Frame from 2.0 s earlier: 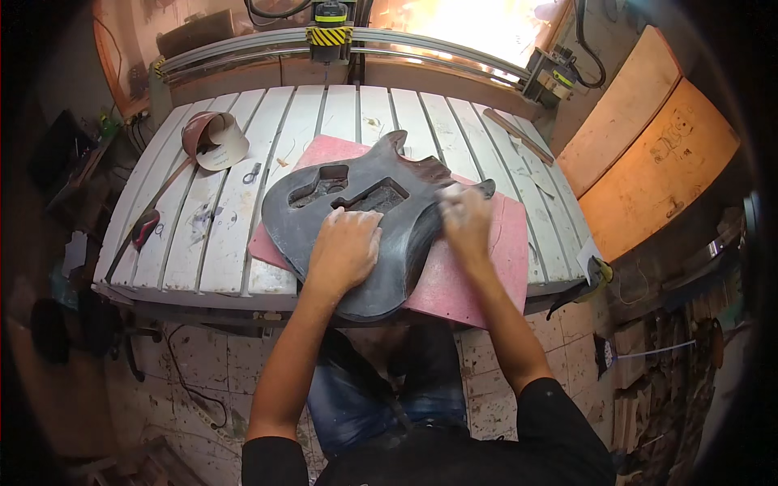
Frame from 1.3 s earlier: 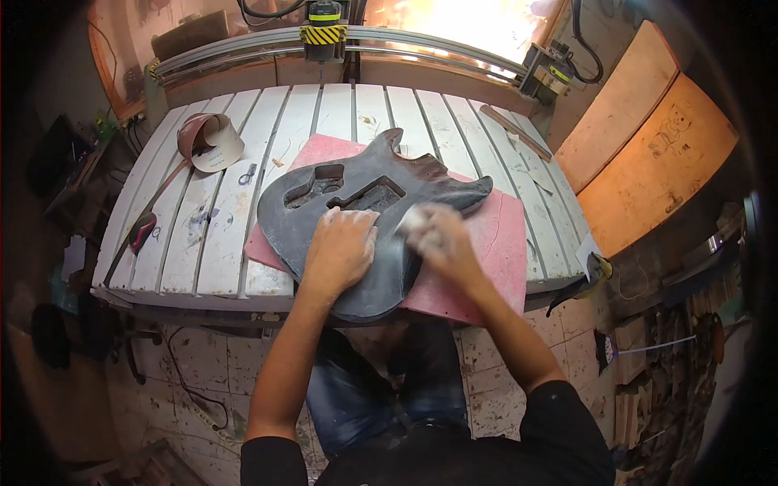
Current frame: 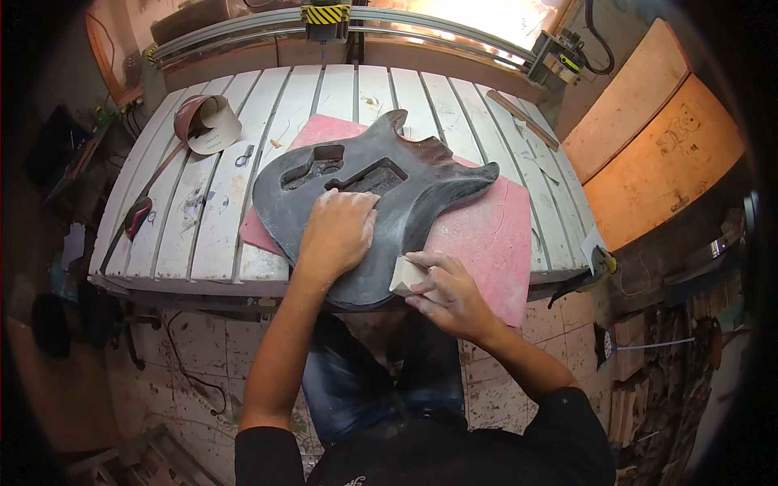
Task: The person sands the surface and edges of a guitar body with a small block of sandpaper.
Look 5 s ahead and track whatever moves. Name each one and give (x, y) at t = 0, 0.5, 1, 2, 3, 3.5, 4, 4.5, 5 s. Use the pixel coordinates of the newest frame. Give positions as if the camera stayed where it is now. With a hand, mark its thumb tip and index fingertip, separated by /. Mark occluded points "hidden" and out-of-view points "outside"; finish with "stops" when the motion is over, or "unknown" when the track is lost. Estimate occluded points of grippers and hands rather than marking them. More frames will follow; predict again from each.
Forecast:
small pale sanding block: (410, 277) (407, 285) (411, 274) (465, 186) (489, 176) (479, 171) (495, 171) (518, 215) (516, 216)
left hand: (372, 213)/(372, 196) (372, 214)/(371, 197) (374, 215)/(374, 199) (371, 213)/(371, 196) (374, 213)/(374, 195) (375, 213)/(374, 195) (375, 216)/(373, 196) (471, 240)/(426, 196) (436, 270)/(410, 221)
right hand: (411, 294)/(418, 282) (413, 300)/(418, 290) (416, 292)/(422, 281) (456, 202)/(466, 199) (470, 187)/(481, 186) (456, 179)/(466, 181) (486, 170)/(495, 175) (510, 217)/(514, 220) (513, 219)/(517, 222)

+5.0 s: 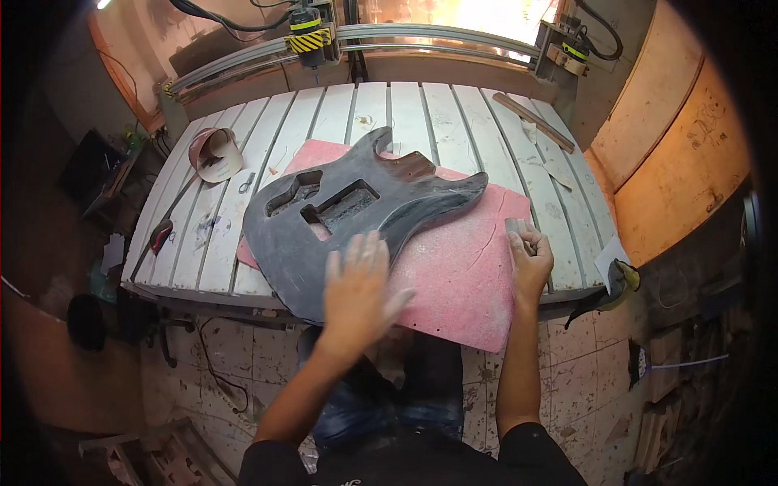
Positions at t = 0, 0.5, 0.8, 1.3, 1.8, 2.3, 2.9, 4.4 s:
dark gray guitar body: (346, 221) (344, 223) (353, 225) (354, 225) (356, 224) (394, 242) (409, 237) (401, 219)
pink foam mat: (425, 253) (425, 253) (425, 253) (425, 253) (425, 253) (425, 253) (425, 253) (345, 278)
small pale sanding block: (517, 231) (517, 230) (520, 227) (517, 225) (520, 229) (518, 231) (516, 261) (425, 324)
left hand: (412, 292)/(385, 243) (360, 324)/(317, 266) (458, 353)/(418, 290) (271, 247)/(258, 230) (286, 242)/(267, 226) (347, 324)/(302, 300) (353, 315)/(322, 289) (330, 255)/(297, 223)
right hand: (512, 234)/(518, 237) (513, 233)/(522, 233) (515, 230)/(523, 230) (517, 228)/(523, 229) (516, 232)/(524, 232) (514, 234)/(523, 233) (522, 262)/(521, 257) (435, 334)/(436, 317)

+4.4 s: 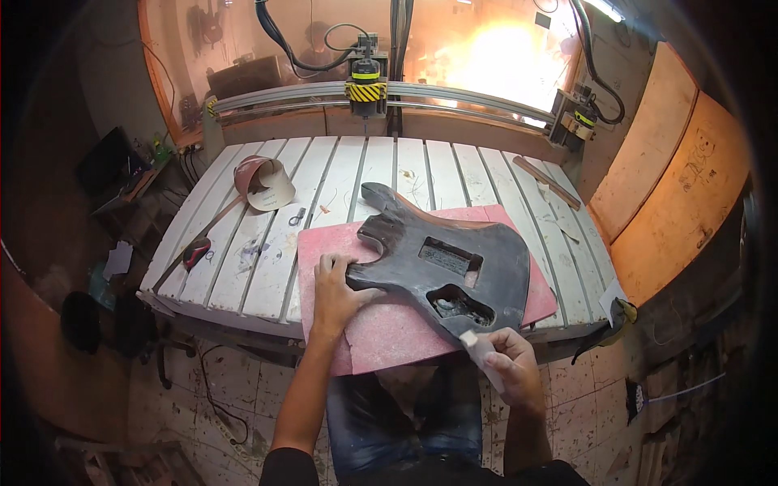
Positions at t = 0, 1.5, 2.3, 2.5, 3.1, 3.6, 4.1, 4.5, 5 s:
dark gray guitar body: (444, 265) (433, 252) (428, 248) (432, 248) (430, 251) (430, 243) (443, 244) stops
pink foam mat: (395, 313) (364, 294) (389, 313) stops
small pale sanding block: (478, 349) (457, 258) (429, 255) (427, 266) (415, 329) (420, 264) (400, 239) (393, 259) (397, 259)
left hand: (379, 293)/(351, 260) (412, 341)/(411, 310) (413, 342)/(410, 310) (411, 344)/(411, 311) (407, 343)/(408, 312) (379, 296)/(356, 246) (379, 296)/(348, 232) stops
right hand: (490, 355)/(485, 344) (444, 281)/(443, 272) (425, 277)/(422, 268) (422, 287)/(419, 277) (417, 340)/(417, 327) (415, 274)/(418, 268) (397, 255)/(399, 249) (390, 277)/(390, 271) (394, 274)/(396, 268)

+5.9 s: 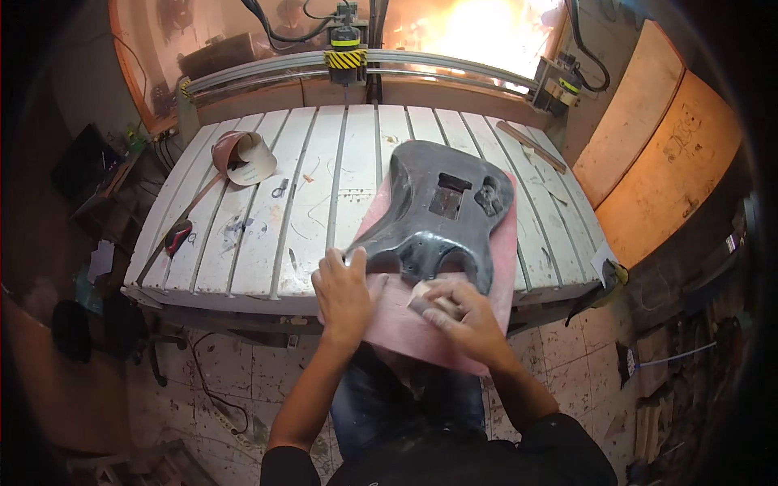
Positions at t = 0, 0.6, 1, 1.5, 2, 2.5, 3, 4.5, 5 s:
pink foam mat: (407, 289) (435, 295) (426, 299) stops
small pale sanding block: (423, 298) (452, 241) (452, 254) (458, 253) (469, 243) (458, 272) (474, 241) (442, 258) (442, 259)
left hand: (383, 278)/(359, 254) (402, 275)/(405, 248) (397, 279)/(407, 252) (395, 278)/(405, 251) (396, 279)/(406, 252) (395, 279)/(405, 252) (393, 280)/(402, 253) stops
right hand: (425, 320)/(426, 303) (445, 256)/(451, 247) (446, 263)/(454, 257) (450, 259)/(460, 252) (454, 254)/(463, 248) (459, 272)/(467, 267) (468, 257)/(467, 249) (450, 275)/(443, 266) (451, 276)/(444, 265)

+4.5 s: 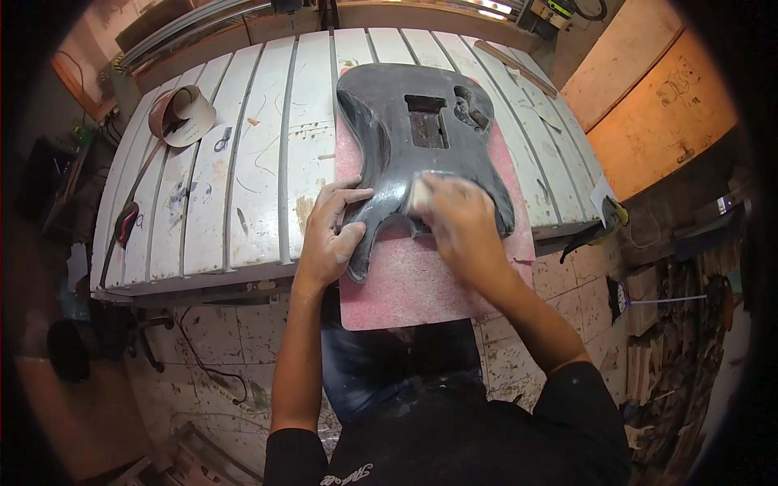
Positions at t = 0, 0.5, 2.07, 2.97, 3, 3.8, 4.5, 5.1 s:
dark gray guitar body: (419, 148) (418, 146) (417, 145) (412, 144) (412, 141) (417, 145) (402, 149) (411, 139)
small pale sanding block: (421, 197) (419, 199) (408, 182) (342, 199) (357, 175) (339, 95) (340, 129) (377, 191)
left hand: (359, 229)/(366, 195) (359, 228)/(366, 196) (360, 226)/(366, 194) (337, 207)/(351, 181) (340, 207)/(353, 181) (380, 221)/(381, 195) (374, 223)/(375, 205) (369, 223)/(369, 205)
right hand: (432, 217)/(422, 207) (433, 218)/(423, 206) (428, 196)/(425, 184) (381, 211)/(380, 205) (389, 183)/(389, 180) (361, 102)/(362, 95) (377, 126)/(373, 121) (436, 188)/(426, 179)

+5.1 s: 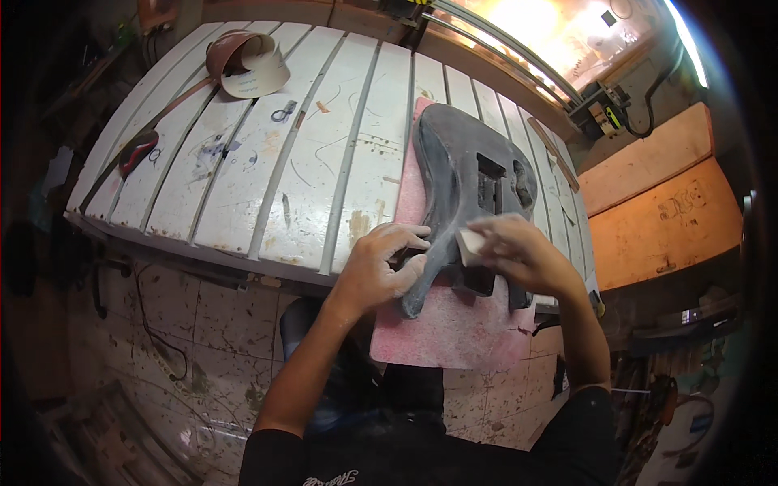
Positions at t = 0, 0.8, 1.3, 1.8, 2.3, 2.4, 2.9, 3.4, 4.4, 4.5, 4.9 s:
dark gray guitar body: (477, 197) (436, 196) (490, 203) (453, 189) (466, 193) (467, 196) (462, 184) (452, 184) stops
pink foam mat: (450, 298) (450, 298) (450, 298) (421, 272) (483, 279) (490, 275) (483, 274) (487, 288) (471, 298) stops
small pale sanding block: (472, 245) (546, 262) (547, 267) (553, 268) (540, 287) (530, 288) (544, 270) stops
small piece of sandpaper: hidden hidden hidden (546, 253) (536, 276) (525, 276) (542, 214) (490, 241) (431, 263) (443, 251) (462, 229)
left hand: (420, 260)/(423, 244) (414, 132)/(401, 104) (412, 302)/(418, 249) (328, 235)/(318, 199) (455, 319)/(443, 279) (462, 305)/(452, 264) (437, 280)/(424, 245) (434, 282)/(419, 258) (439, 285)/(422, 264) stops
right hand: (487, 250)/(482, 239) (536, 272)/(541, 270) (539, 273)/(544, 273) (549, 275)/(549, 276) (546, 279)/(535, 279) (536, 273)/(523, 274) (554, 204)/(541, 206) (498, 264)/(495, 242) (457, 276)/(434, 261) (462, 263)/(441, 245) (465, 260)/(451, 235)

